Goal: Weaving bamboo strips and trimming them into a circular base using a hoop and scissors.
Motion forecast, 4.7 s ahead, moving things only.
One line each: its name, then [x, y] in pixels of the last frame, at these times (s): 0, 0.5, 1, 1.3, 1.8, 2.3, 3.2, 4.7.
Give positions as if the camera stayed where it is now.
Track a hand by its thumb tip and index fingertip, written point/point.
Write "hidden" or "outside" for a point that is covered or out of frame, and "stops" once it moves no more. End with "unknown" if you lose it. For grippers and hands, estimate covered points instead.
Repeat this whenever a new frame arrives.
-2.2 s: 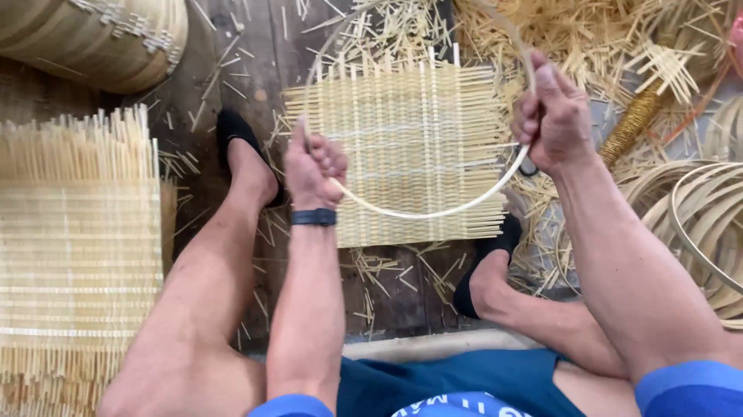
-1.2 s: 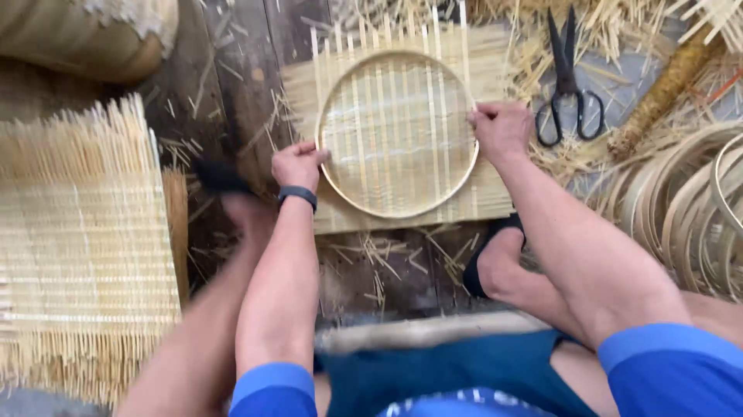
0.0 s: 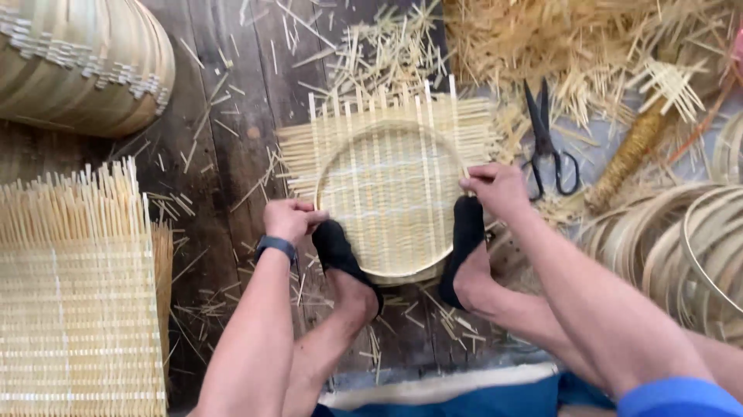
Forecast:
bamboo hoop: [392, 198] [403, 179] [402, 183] [402, 189] [395, 187] [395, 197] [376, 167] [403, 169]
woven bamboo mat: [392, 191] [407, 154] [409, 155] [408, 148] [401, 149] [403, 168] [376, 156] [417, 144]
left hand: [325, 213]/[310, 209] [382, 107]/[384, 99] [384, 109]/[384, 102] [389, 115]/[389, 114] [386, 107]/[377, 123] [380, 116]/[375, 125] [319, 108]/[318, 124] [408, 185]/[358, 176]
right hand: [459, 184]/[470, 164] [386, 264]/[384, 209] [376, 253]/[372, 216] [413, 127]/[410, 116] [427, 119]/[425, 120] [404, 106]/[409, 122] [542, 150]/[548, 136] [409, 169]/[392, 123]

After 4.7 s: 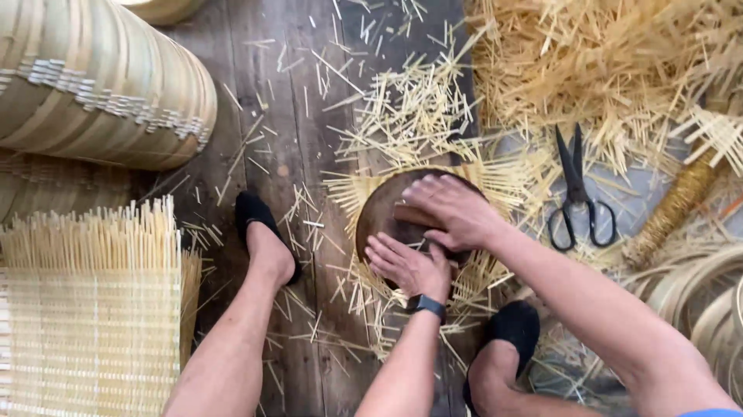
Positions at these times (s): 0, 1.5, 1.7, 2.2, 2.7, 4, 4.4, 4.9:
bamboo hoop: [423, 229] [413, 228] [417, 229] [422, 240] [423, 236] [426, 243] [433, 239] [436, 244]
woven bamboo mat: [423, 232] [415, 232] [418, 232] [422, 243] [420, 241] [423, 245] [429, 242] [432, 246]
dark round wooden mold: [423, 227] [414, 227] [418, 228] [424, 239] [425, 237] [427, 244] [434, 239] [436, 244]
black scissors: [576, 193] [514, 237] [510, 216] [528, 216] [531, 204] [520, 206] [513, 194] [523, 227]
left hand: [429, 243]/[377, 232] [446, 237]/[430, 194] [447, 239]/[433, 194] [446, 260]/[446, 210] [440, 268]/[457, 227] [471, 261]/[441, 212] [468, 262]/[436, 207] [468, 272]/[450, 211]
right hand: [428, 231]/[413, 186] [510, 257]/[545, 248] [526, 239]/[542, 236] [540, 225]/[552, 219] [546, 226]/[556, 224] [523, 216]/[534, 212] [514, 217]/[531, 207] [519, 249]/[543, 236]

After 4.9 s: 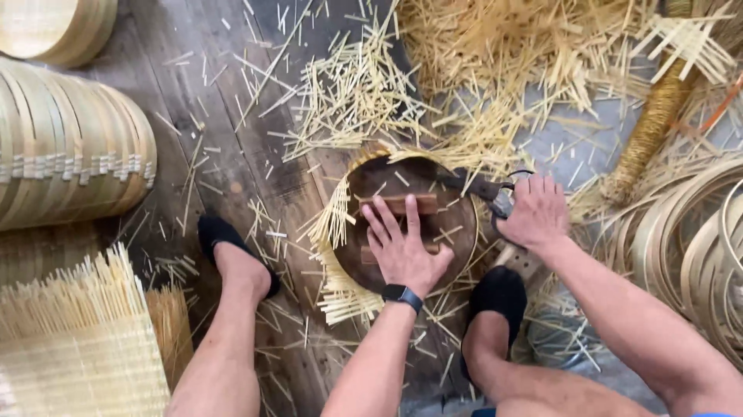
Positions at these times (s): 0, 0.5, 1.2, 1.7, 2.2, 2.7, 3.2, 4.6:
black scissors: [482, 188] [468, 164] [479, 165] [474, 166] [474, 162] [468, 163] [454, 170] [470, 131]
left hand: [445, 245]/[408, 189] [423, 186]/[354, 205] [447, 233]/[392, 186] [441, 241]/[401, 193] [426, 253]/[414, 199] [414, 259]/[426, 223] [409, 268]/[433, 244] [394, 287]/[411, 279]
right hand: [499, 204]/[520, 184] [496, 171]/[509, 159] [515, 170]/[521, 162] [501, 171]/[503, 160] [502, 180]/[519, 155] [488, 175]/[511, 160] [487, 178]/[502, 156] [498, 154]/[518, 151]

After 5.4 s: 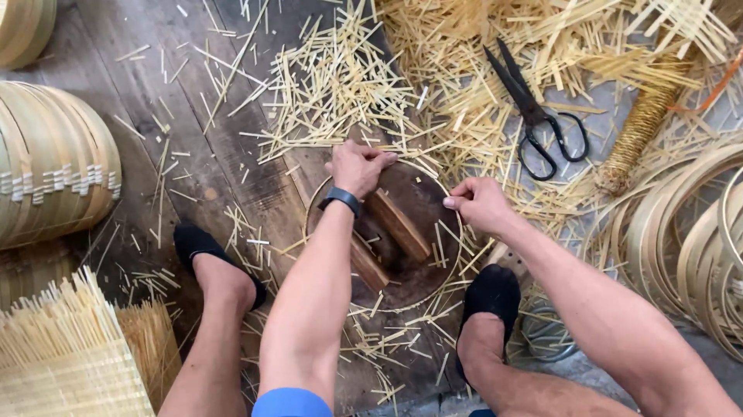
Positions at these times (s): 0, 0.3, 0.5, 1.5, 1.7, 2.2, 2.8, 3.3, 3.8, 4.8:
bamboo hoop: [384, 233] [384, 241] [387, 233] [383, 212] [388, 208] [342, 215] [402, 179] [271, 208] [379, 210] outside
woven bamboo mat: hidden hidden hidden hidden hidden hidden [401, 182] [271, 208] [379, 210] outside
dark round wooden mold: [384, 233] [384, 241] [387, 233] [383, 212] [388, 208] [350, 216] [412, 199] [416, 202] [411, 197] [403, 187]
left hand: [394, 158]/[379, 158] [347, 163]/[344, 167] [308, 227]/[306, 228] [363, 282]/[359, 288] [373, 281]/[368, 291] [322, 280]/[313, 280] [341, 224]/[339, 190] [139, 208]/[178, 246] [266, 163]/[286, 186] [203, 291]/[174, 260]
right hand: [445, 204]/[453, 203] [446, 214]/[457, 207] [467, 223]/[467, 218] [455, 220]/[460, 217] [458, 217]/[468, 215] [364, 239]/[380, 196] [427, 235]/[426, 208] [458, 245]/[446, 231] [474, 273]/[466, 263] [472, 262]/[471, 255]

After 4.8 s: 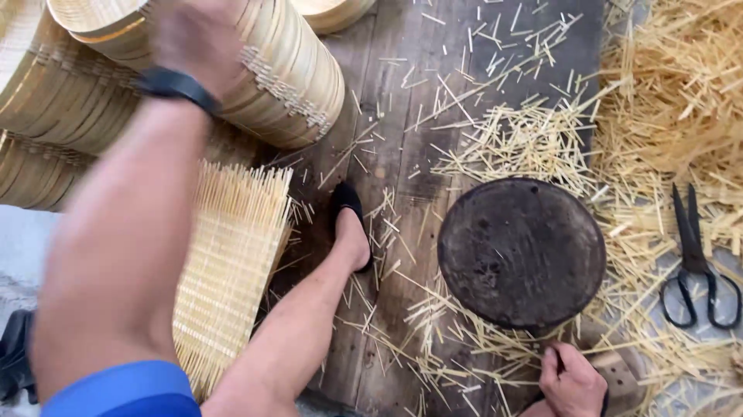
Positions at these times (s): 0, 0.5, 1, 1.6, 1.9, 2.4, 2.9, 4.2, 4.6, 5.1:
bamboo hoop: [116, 9] [77, 15] hidden hidden hidden hidden hidden hidden hidden hidden
woven bamboo mat: [114, 7] [74, 13] hidden hidden hidden hidden hidden hidden hidden hidden
dark round wooden mold: [521, 253] [521, 253] [515, 251] [498, 248] hidden hidden hidden hidden hidden hidden
woven bamboo mat: [215, 272] [215, 272] [183, 279] [325, 217] [513, 257] [510, 252] [499, 248] [519, 252] stops
bamboo hoop: hidden hidden hidden hidden hidden hidden outside [568, 173] [552, 292] [597, 370]
left hand: [357, 223]/[358, 190] [294, 234]/[269, 196] [267, 273]/[221, 248] [307, 273]/[312, 266] [497, 352]/[525, 334] [419, 241]/[409, 233] [427, 243]/[417, 229] [426, 204]/[458, 210] [471, 220]/[496, 242] [480, 211]/[487, 280]
right hand: [549, 349]/[551, 343] [550, 346]/[549, 336] [546, 345]/[545, 337] [551, 340]/[547, 335] [620, 300]/[594, 293] [590, 291]/[588, 277] outside [730, 202]/[684, 203] [510, 258]/[526, 229] [513, 276]/[502, 269]

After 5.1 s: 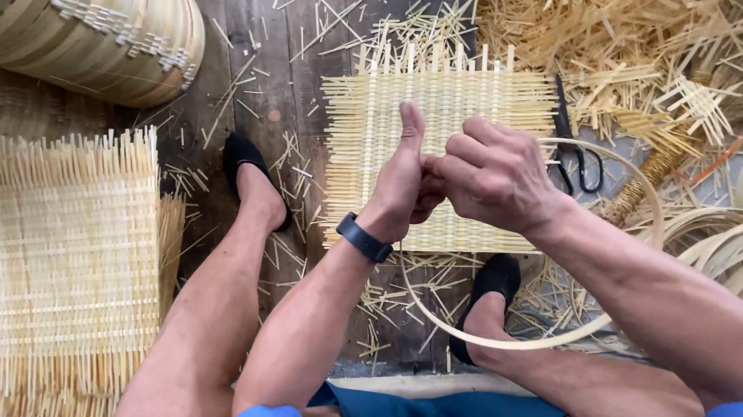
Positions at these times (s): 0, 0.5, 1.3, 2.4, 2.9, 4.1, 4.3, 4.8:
woven bamboo mat: [439, 156] [439, 156] [439, 156] [439, 156] [439, 156] [455, 149] [446, 155] [433, 190]
bamboo hoop: [531, 241] [478, 95] [442, 121] [441, 159] [444, 175] [452, 160] [441, 167] [430, 196]
left hand: [402, 108]/[424, 184] [340, 111]/[368, 107] [329, 136]/[338, 119] [355, 169]/[352, 165] [361, 177]/[357, 170] [437, 81]/[438, 76] [431, 91]/[437, 89] [431, 88]/[413, 106]
right hand: [448, 171]/[436, 166] [638, 53]/[597, 65] [541, 135]/[540, 124] [518, 152]/[527, 147] [526, 162]/[534, 160] [404, 236]/[413, 191] [447, 135]/[447, 109] [473, 118]/[465, 114]

